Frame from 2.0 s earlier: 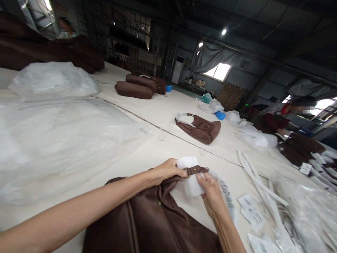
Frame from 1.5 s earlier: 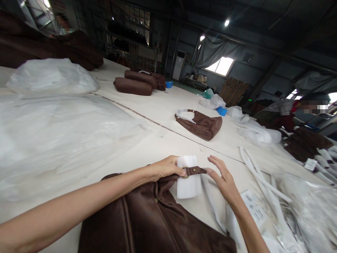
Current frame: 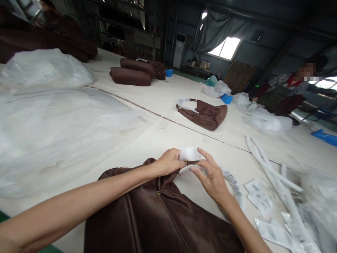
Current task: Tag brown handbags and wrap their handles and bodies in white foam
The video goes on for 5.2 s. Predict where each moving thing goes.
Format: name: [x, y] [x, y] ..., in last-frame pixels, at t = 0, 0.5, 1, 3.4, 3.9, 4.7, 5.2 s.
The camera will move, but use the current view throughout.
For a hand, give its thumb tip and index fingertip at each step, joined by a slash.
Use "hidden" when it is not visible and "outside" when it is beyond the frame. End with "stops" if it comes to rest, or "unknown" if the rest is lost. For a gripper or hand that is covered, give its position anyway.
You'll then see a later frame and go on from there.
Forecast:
brown leather handbag: [155, 218] [171, 209] [182, 202] hidden hidden [159, 218] [157, 212]
small white foam wrap: [190, 159] [188, 161] [187, 159] hidden hidden [194, 168] [194, 169]
piece of clear tape: hidden hidden hidden hidden outside [216, 173] [195, 169]
right hand: [194, 169]/[194, 171] [192, 164]/[192, 167] [196, 174]/[195, 162] outside outside [219, 177]/[217, 185] [194, 169]/[192, 178]

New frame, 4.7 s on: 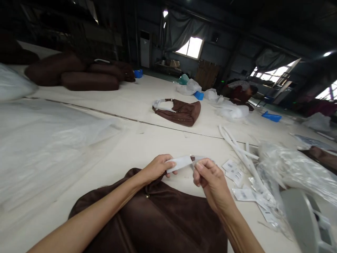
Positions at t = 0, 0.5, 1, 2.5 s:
brown leather handbag: [153, 219] [150, 214] [150, 218] [165, 204]
small white foam wrap: [179, 164] [178, 164] [176, 162] [173, 145]
piece of clear tape: [196, 162] [179, 164] hidden hidden
left hand: [179, 163]/[175, 167] [177, 163]/[176, 167] [175, 159]/[173, 167] [180, 138]/[175, 139]
right hand: [199, 164]/[199, 172] [178, 165]/[178, 173] [176, 168]/[176, 172] [222, 170]/[220, 172]

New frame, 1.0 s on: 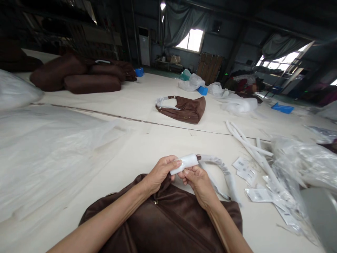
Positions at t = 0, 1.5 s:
brown leather handbag: [161, 225] [174, 208]
small white foam wrap: [184, 164] [179, 146]
left hand: [183, 161]/[181, 169] [186, 137]/[181, 139]
right hand: [185, 171]/[184, 174] [233, 170]/[231, 172]

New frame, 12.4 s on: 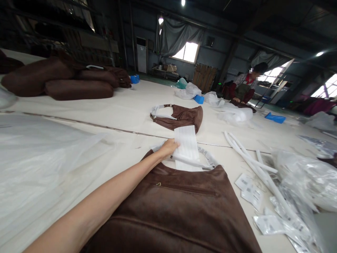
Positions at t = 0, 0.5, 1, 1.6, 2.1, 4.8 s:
brown leather handbag: [176, 211] outside [185, 249] [197, 241] outside hidden
small white foam wrap: [157, 148] [162, 147] [164, 145] [163, 146] [162, 147] hidden
long white foam strip: [186, 148] [196, 201] [198, 192] outside outside outside
left hand: [182, 143]/[181, 144] [178, 220]/[192, 217] [188, 206]/[189, 200] [152, 228]/[138, 222] [178, 213]/[161, 208] unknown

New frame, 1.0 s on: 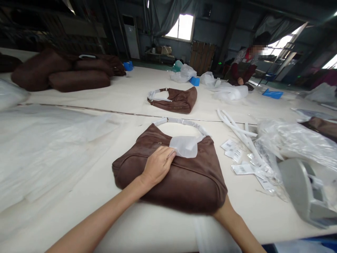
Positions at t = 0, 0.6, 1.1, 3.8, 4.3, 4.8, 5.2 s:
brown leather handbag: [174, 176] [177, 163] [182, 162] [229, 212] [229, 212] [173, 160] [177, 164]
long white foam strip: [184, 147] [218, 224] [196, 197] [169, 243] stops
wide white foam sheet: hidden hidden hidden [123, 174] [187, 191] [179, 186] [179, 185]
left hand: [175, 153]/[178, 152] [150, 162]/[142, 163] [163, 146]/[154, 148] outside [164, 190]/[171, 159] [165, 183]/[166, 168] [165, 171]/[169, 170]
right hand: [204, 191]/[205, 177] [233, 169]/[224, 163] [196, 201]/[194, 209] [204, 173]/[196, 168] [195, 170]/[195, 173] [204, 178]/[195, 156] [203, 171]/[206, 173]

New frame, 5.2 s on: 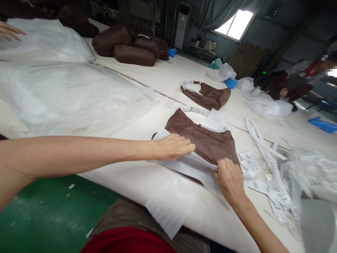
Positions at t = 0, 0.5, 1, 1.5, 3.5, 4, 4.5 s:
brown leather handbag: [200, 144] [206, 150] [208, 148] [203, 143] [197, 139] [197, 139] [201, 137]
wide white foam sheet: [191, 166] [190, 169] [187, 175] [189, 172] [202, 172] [202, 172] [197, 169]
white foam tube: hidden hidden hidden hidden [301, 136] [241, 201] [200, 163]
left hand: [182, 149]/[186, 150] [170, 143]/[173, 148] [155, 146]/[160, 149] [179, 164]/[195, 162] [179, 171]/[195, 157] [186, 163]/[199, 154] [194, 158]/[204, 153]
right hand: [215, 165]/[218, 168] [218, 175]/[209, 167] [211, 177]/[193, 168] [213, 173]/[201, 163] [303, 144]/[298, 151] [234, 202]/[232, 201] [180, 153]/[178, 156]

